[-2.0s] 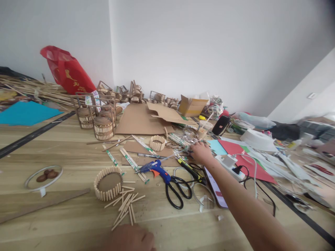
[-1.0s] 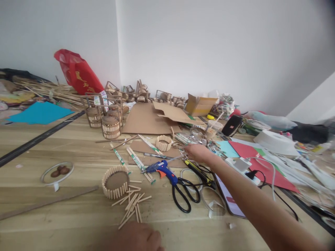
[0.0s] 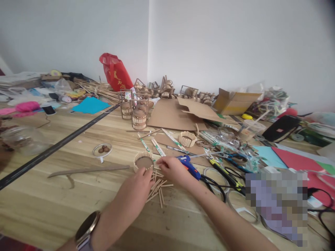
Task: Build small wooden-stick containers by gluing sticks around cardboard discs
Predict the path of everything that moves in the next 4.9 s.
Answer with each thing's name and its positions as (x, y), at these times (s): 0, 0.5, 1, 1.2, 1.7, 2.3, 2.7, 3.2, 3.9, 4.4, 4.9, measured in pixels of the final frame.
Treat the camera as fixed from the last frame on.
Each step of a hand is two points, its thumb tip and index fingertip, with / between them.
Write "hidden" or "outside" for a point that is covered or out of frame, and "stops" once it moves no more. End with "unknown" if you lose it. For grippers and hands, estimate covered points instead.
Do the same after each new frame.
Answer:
round stick container with cardboard base: (144, 162) (144, 162) (139, 155) (138, 156) (148, 197) (151, 212) (155, 210) (162, 213) (169, 200) (173, 204) (173, 204)
blue hot glue gun: (187, 164) (187, 164) (187, 164) (187, 164) (184, 162) (185, 161) (183, 159) (188, 150) (204, 169) (187, 175) (183, 166)
bunch of short wooden sticks: (158, 187) (153, 189) (154, 188) (158, 184) (166, 174) (166, 174) (166, 174) (166, 174) (166, 174) (166, 174) (163, 173)
left hand: (147, 179)/(150, 178) (139, 170)/(143, 172) (134, 161)/(135, 163) (133, 162)/(133, 164) (131, 208)/(136, 211) (132, 233)/(141, 216) (146, 224)/(148, 191) (149, 229)/(160, 194) (155, 210)/(166, 183) (139, 162)/(138, 155) (154, 173)/(155, 172)
right hand: (162, 165)/(156, 166) (157, 178)/(156, 178) (139, 233)/(130, 205) (145, 202)/(139, 182) (185, 164)/(189, 165) (187, 166)/(188, 168) (186, 162)/(187, 162) (189, 159)/(190, 158) (199, 176)/(199, 177) (181, 187)/(183, 186) (177, 176)/(176, 171)

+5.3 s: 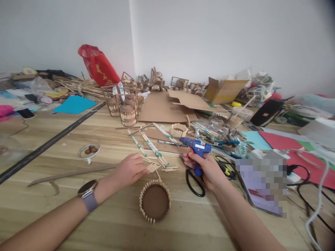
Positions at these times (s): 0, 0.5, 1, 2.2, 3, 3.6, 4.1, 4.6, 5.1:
round stick container with cardboard base: (155, 202) (155, 202) (155, 202) (155, 202) (156, 180) stops
blue hot glue gun: (197, 148) (192, 152) (191, 153) (187, 153) (188, 160) (190, 160) (193, 162) (192, 162) (193, 164)
bunch of short wooden sticks: (152, 167) (163, 168) (162, 168) (152, 154) stops
left hand: (150, 171)/(144, 176) (161, 177)/(160, 180) (158, 167)/(154, 169) (138, 169)/(132, 184) (151, 196)/(152, 190) (152, 160)/(150, 165) (145, 153)/(145, 158) (162, 216)/(163, 217) (156, 195)/(159, 163)
right hand: (185, 153)/(187, 153) (181, 158)/(183, 159) (180, 160)/(182, 160) (178, 161)/(179, 161) (179, 165)/(180, 172) (180, 166)/(180, 170) (182, 166)/(183, 170) (180, 169)/(181, 170) (180, 170)/(184, 174)

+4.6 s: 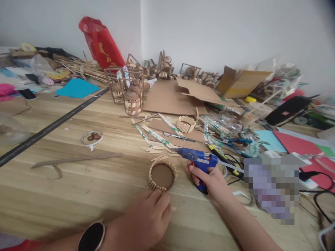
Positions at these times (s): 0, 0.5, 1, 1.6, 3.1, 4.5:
round stick container with cardboard base: (162, 175) (162, 175) (156, 164) stops
blue hot glue gun: (200, 159) (202, 162) (195, 170) (188, 181) (186, 183) (191, 179)
left hand: (165, 210)/(166, 211) (159, 188)/(165, 157) (154, 178)/(157, 150) stops
right hand: (188, 165)/(188, 166) (188, 167)/(190, 171) (186, 180)/(191, 186) (181, 187)/(182, 188) (179, 187)/(181, 189) (181, 181)/(184, 185)

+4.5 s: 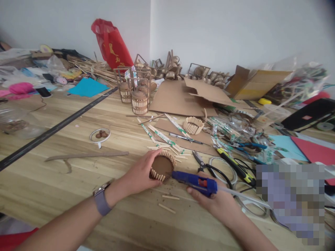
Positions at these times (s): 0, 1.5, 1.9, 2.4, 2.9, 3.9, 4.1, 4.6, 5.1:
blue hot glue gun: (198, 183) (196, 159) (196, 159) (196, 159) (196, 159) (196, 159) (196, 159) (197, 158) (196, 156)
short wooden stick: (171, 197) hidden (174, 185) (171, 176) (167, 179) (165, 177) (165, 177) hidden hidden
right hand: (188, 185)/(190, 189) (168, 200)/(158, 191) (181, 187)/(175, 191) (180, 178)/(171, 179) (170, 179)/(159, 174) (168, 178)/(159, 177) (168, 178)/(159, 177) (196, 164)/(202, 163) (199, 163)/(199, 163)

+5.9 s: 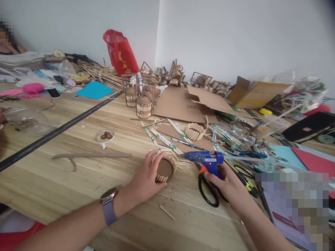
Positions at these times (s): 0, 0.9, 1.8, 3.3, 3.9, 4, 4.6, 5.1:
blue hot glue gun: (208, 160) (196, 187) (194, 188) (205, 180) (199, 163) (197, 164) stops
short wooden stick: (167, 213) (167, 213) (167, 213) (167, 213) (167, 213) (167, 213) (171, 195) (174, 183)
right hand: (203, 169)/(205, 167) (188, 194)/(194, 198) (185, 194)/(191, 197) (191, 184)/(196, 185) (201, 168)/(199, 166) (203, 167)/(203, 165) (162, 213)/(157, 205) (177, 187)/(171, 187)

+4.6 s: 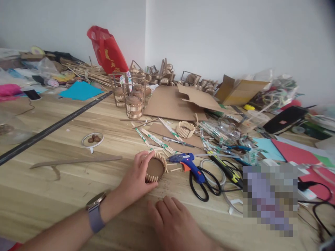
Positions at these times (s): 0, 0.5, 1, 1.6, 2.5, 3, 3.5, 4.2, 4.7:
short wooden stick: (162, 195) (165, 182) (160, 179) (159, 179) hidden hidden hidden hidden hidden
right hand: (154, 213)/(149, 206) (168, 186)/(162, 187) (165, 180)/(160, 182) (162, 179)/(159, 182) unknown

